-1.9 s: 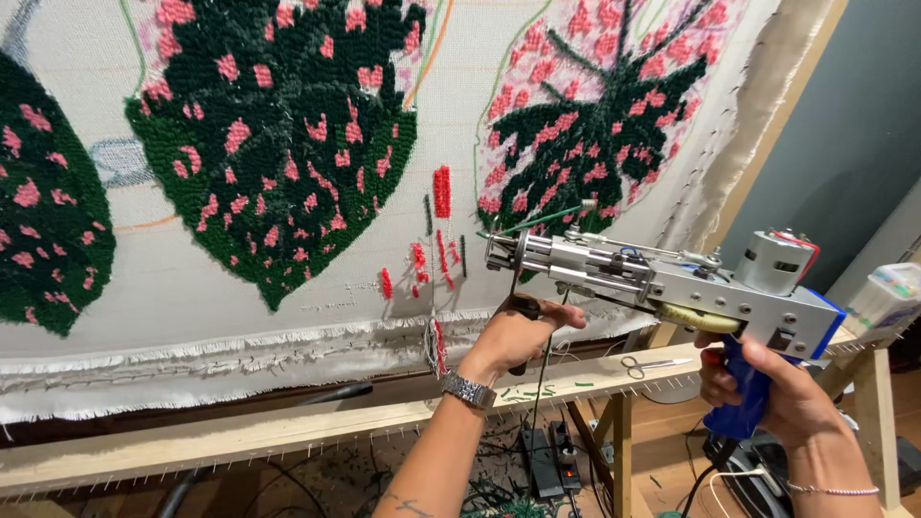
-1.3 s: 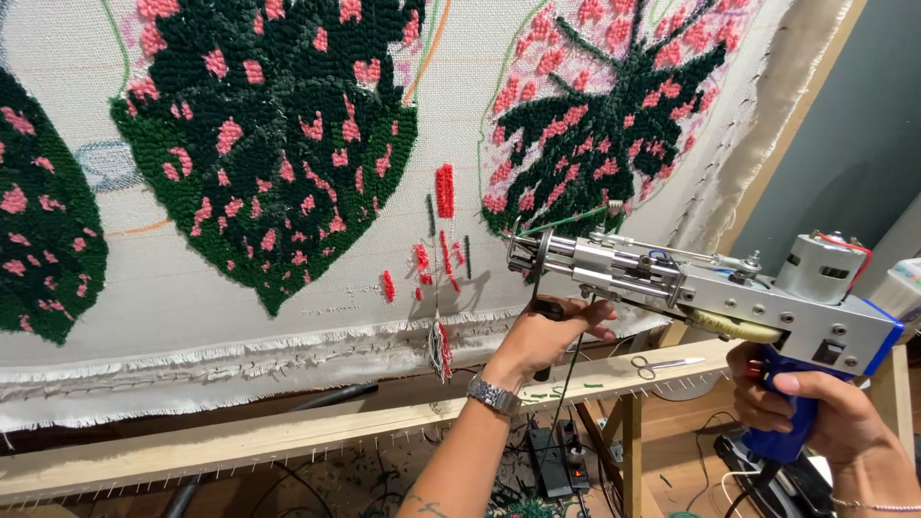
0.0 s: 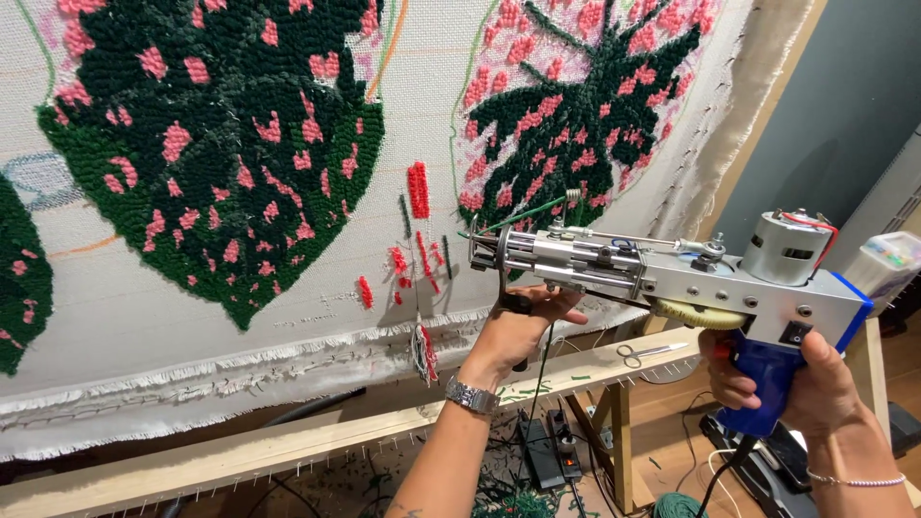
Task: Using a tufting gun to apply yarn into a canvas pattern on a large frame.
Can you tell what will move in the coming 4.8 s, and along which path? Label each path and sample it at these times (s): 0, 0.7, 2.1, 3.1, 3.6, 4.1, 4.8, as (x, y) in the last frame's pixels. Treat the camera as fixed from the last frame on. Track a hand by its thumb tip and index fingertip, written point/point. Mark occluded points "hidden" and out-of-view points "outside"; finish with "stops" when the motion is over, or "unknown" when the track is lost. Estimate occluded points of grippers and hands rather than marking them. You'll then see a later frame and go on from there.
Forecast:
silver and blue tufting gun: (694, 288) (728, 305) (721, 292) (662, 282) (658, 275) (659, 268) (719, 271)
left hand: (574, 297)/(574, 316) (598, 304)/(611, 315) (594, 291)/(588, 296) (565, 266)/(561, 272) (566, 267)/(553, 269) (565, 260)/(554, 254) (588, 279)/(588, 262)
right hand: (822, 337)/(716, 337) (796, 381)/(748, 362) (781, 393)/(757, 375) (695, 366)/(689, 352) (685, 359)/(672, 350) (687, 350)/(677, 336) (776, 366)/(746, 350)

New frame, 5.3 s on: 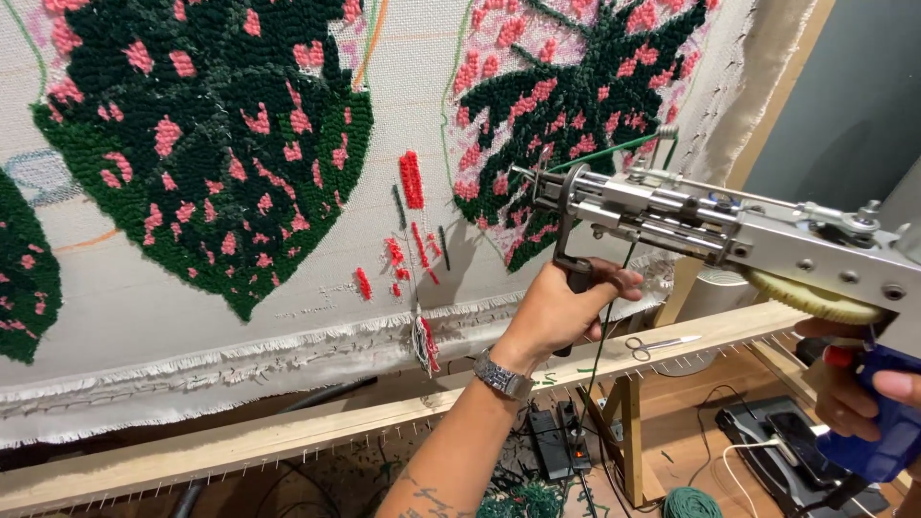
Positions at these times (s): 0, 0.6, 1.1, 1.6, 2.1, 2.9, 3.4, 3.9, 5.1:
silver and blue tufting gun: (784, 256) (764, 256) (758, 263) (733, 263) (721, 259) (721, 259) (698, 244) (665, 236) (684, 241)
left hand: (618, 279)/(633, 277) (611, 287)/(616, 283) (602, 293)/(614, 290) (576, 294)/(584, 298) (578, 294)/(579, 298) (595, 276)/(578, 295) (583, 253)/(576, 273) (566, 243)/(553, 263) (571, 244)/(557, 237)
right hand: (880, 378)/(797, 328) (851, 367)/(776, 344) (844, 371)/(769, 332) (815, 369)/(766, 354) (793, 367)/(741, 329) (792, 363)/(749, 338) (736, 335)/(712, 312) (692, 325)/(673, 313) (718, 330)/(695, 314)

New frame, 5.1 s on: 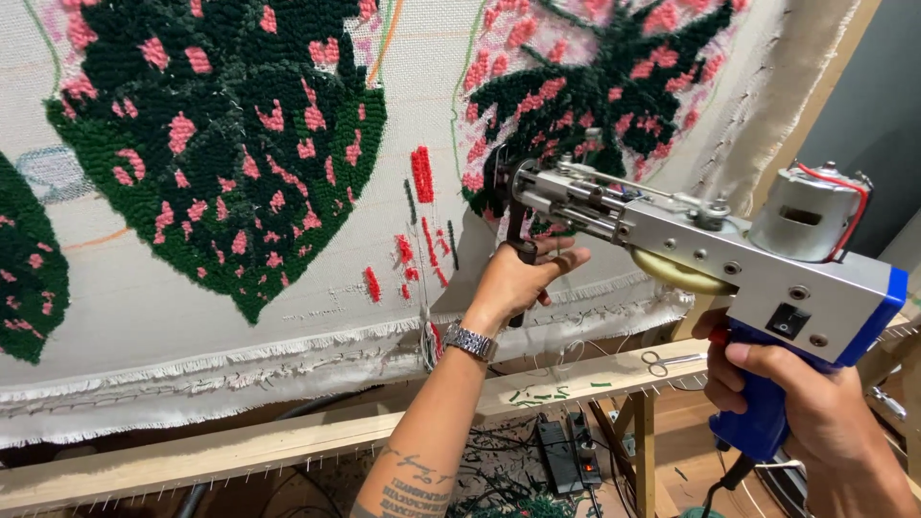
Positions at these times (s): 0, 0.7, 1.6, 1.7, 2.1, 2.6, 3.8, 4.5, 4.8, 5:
silver and blue tufting gun: (702, 255) (750, 260) (801, 247) (800, 246) (793, 253) (790, 269) (769, 280) (773, 287) stops
left hand: (585, 256)/(571, 248) (609, 279)/(617, 268) (636, 275)/(643, 285) (640, 277)/(648, 282) (615, 272)/(621, 287) (487, 178)/(513, 172) (633, 310)/(635, 281) (627, 312)/(640, 292) (624, 321)/(645, 319) (611, 336)/(633, 334)
right hand: (738, 347)/(713, 330) (834, 382)/(771, 335) unknown

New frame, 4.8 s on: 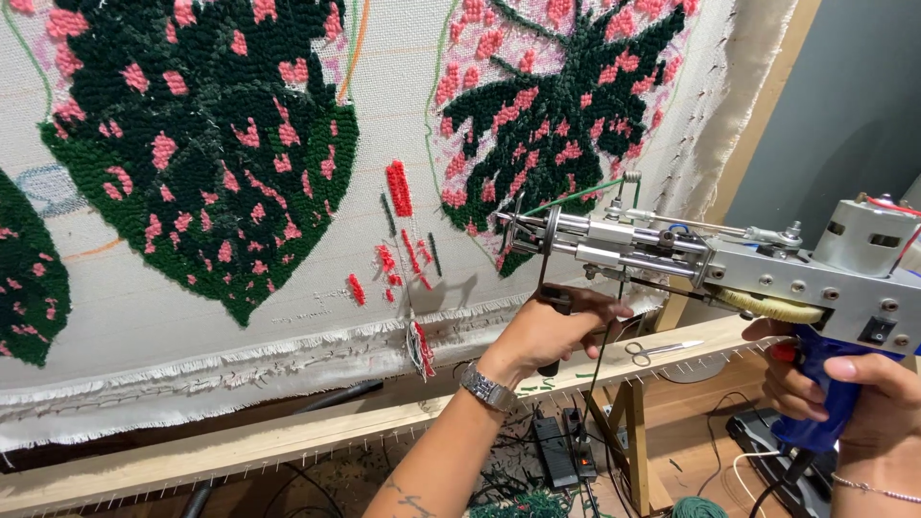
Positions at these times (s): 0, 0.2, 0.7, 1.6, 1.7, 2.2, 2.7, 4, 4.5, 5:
silver and blue tufting gun: (751, 275) (756, 278) (756, 289) (755, 278) (754, 277) (744, 267) (722, 257) (670, 244) (700, 256) (707, 258)
left hand: (607, 314)/(628, 311) (596, 329)/(618, 326) (591, 338)/(583, 340) (628, 317)/(634, 298) (627, 316)/(633, 298) (605, 290)/(622, 290) (580, 259)/(587, 273) (568, 242)/(564, 250) (585, 256)/(580, 271) (592, 257)/(586, 273)
right hand: (842, 369)/(752, 335) (847, 372)/(763, 341) (853, 381)/(768, 349) (850, 371)/(774, 358) (849, 372)/(769, 353) (838, 362)/(754, 332) (802, 357)/(757, 302) (705, 331)/(682, 312) (762, 355)/(736, 336) (771, 357)/(743, 330)

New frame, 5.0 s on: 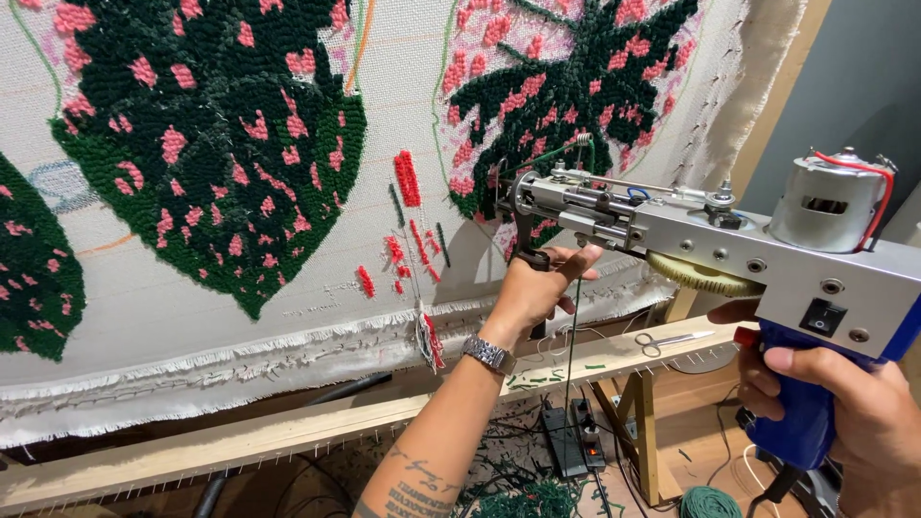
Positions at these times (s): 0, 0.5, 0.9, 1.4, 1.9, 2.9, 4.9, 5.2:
silver and blue tufting gun: (714, 250) (693, 243) (671, 236) (672, 227) (675, 232) (722, 230) (785, 207) (749, 241)
left hand: (596, 250)/(591, 267) (585, 241)/(582, 255) (570, 229)/(570, 239) (565, 223)/(564, 234) (567, 225)/(568, 228) (585, 249)/(596, 233) (512, 230)/(500, 218) (604, 282)/(605, 258)
right hand: (779, 352)/(751, 324) (739, 337)/(721, 320) (715, 328)/(704, 306) (712, 318)/(694, 304) (720, 323)/(699, 302) (799, 337)/(750, 313) (909, 342)/(813, 304) (858, 349)/(775, 324)

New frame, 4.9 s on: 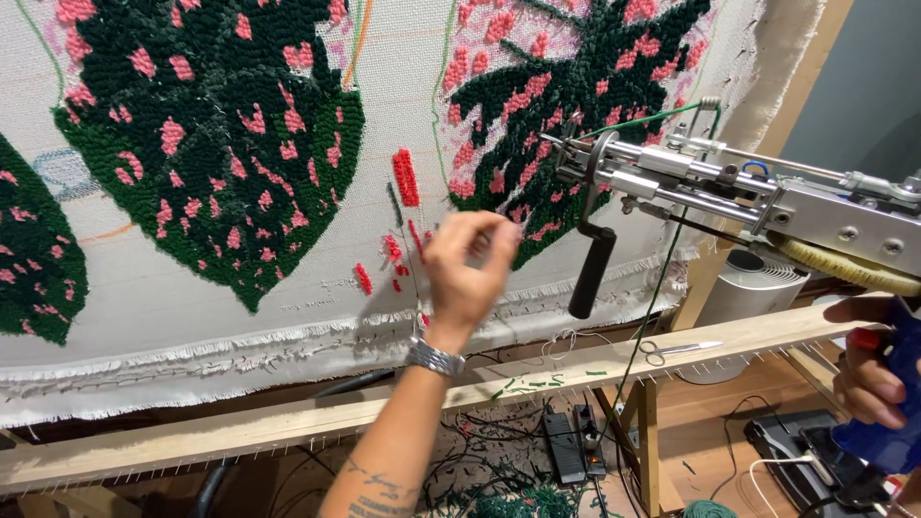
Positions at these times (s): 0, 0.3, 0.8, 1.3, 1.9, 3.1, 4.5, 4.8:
silver and blue tufting gun: (799, 219) (758, 252) (738, 268) (747, 263) (759, 251) (753, 249) (695, 234) (683, 242)
left hand: (517, 233)/(506, 221) (608, 288)/(611, 265) (595, 301)/(603, 289) (591, 305)/(610, 301) (616, 298)/(608, 308) (624, 280)/(610, 298) (591, 245)/(587, 265) (581, 251)/(575, 264)
right hand: outside/(826, 318) (870, 365)/(786, 338) (837, 363)/(763, 359) (850, 361)/(767, 339) (868, 364)/(781, 334) (857, 366)/(775, 328) (742, 333)/(727, 317) (724, 342)/(712, 322)

